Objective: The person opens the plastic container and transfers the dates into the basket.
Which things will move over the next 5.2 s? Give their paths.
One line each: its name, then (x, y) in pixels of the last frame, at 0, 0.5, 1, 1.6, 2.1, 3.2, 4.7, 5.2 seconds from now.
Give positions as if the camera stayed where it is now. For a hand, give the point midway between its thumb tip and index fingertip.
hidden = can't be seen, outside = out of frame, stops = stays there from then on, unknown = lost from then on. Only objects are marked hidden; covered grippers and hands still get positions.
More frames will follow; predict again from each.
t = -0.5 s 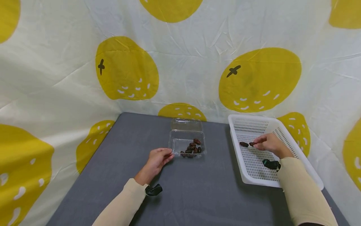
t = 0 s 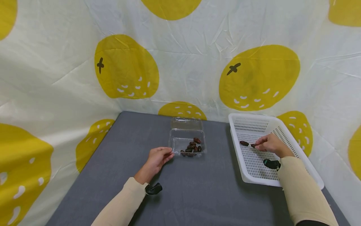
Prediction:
right hand: (260, 147) (260, 148) (256, 139) (242, 131) (224, 131) (196, 142) (185, 153) (185, 151)

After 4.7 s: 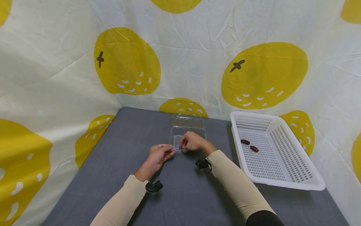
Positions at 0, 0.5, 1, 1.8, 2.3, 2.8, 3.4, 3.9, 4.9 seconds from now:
small dark brown date: (183, 149) (184, 147) (190, 142) (210, 133) (223, 132) (233, 131) (245, 133) (251, 136) (264, 140)
right hand: (186, 150) (187, 148) (192, 142) (211, 132) (224, 130) (234, 129) (246, 132) (253, 134) (266, 138)

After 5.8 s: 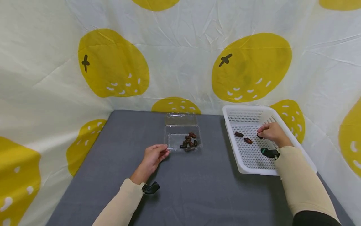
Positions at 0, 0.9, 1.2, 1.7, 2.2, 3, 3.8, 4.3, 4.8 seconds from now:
small dark brown date: (259, 136) (252, 137) stops
right hand: (263, 134) (261, 133) (255, 128) (240, 120) (222, 121) (194, 137) (187, 146) (186, 146) (184, 145)

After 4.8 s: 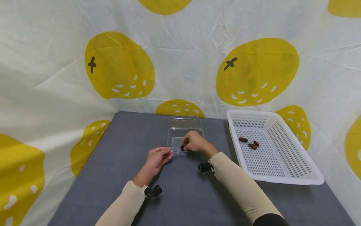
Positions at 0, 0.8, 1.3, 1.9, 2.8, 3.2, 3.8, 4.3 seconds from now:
dark brown date: (183, 148) (188, 140) (195, 137) (208, 133) (230, 134) (237, 135) (246, 136) (254, 137)
right hand: (187, 149) (192, 142) (199, 138) (212, 135) (234, 136) (241, 137) (250, 137) (258, 139)

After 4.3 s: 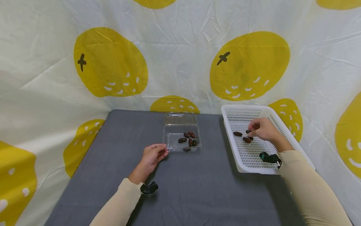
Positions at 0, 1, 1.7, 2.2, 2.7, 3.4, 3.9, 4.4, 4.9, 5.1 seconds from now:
dark brown date: (248, 131) (256, 137) stops
right hand: (252, 133) (261, 139) (263, 141) (261, 135) (241, 127) (204, 130) (184, 138) (183, 142) stops

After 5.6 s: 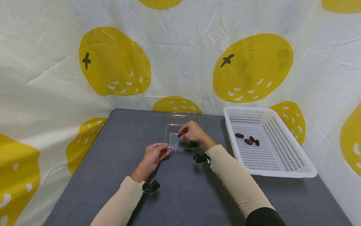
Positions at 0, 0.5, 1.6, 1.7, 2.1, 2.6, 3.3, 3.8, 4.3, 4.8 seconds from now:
dark brown date: (180, 135) (185, 130) (205, 122) (206, 122) (219, 119) (234, 121) (245, 125) (246, 128) (244, 133) (242, 135)
right hand: (183, 137) (187, 132) (208, 124) (211, 123) (222, 121) (238, 122) (249, 127) (251, 130) (249, 134) (247, 136)

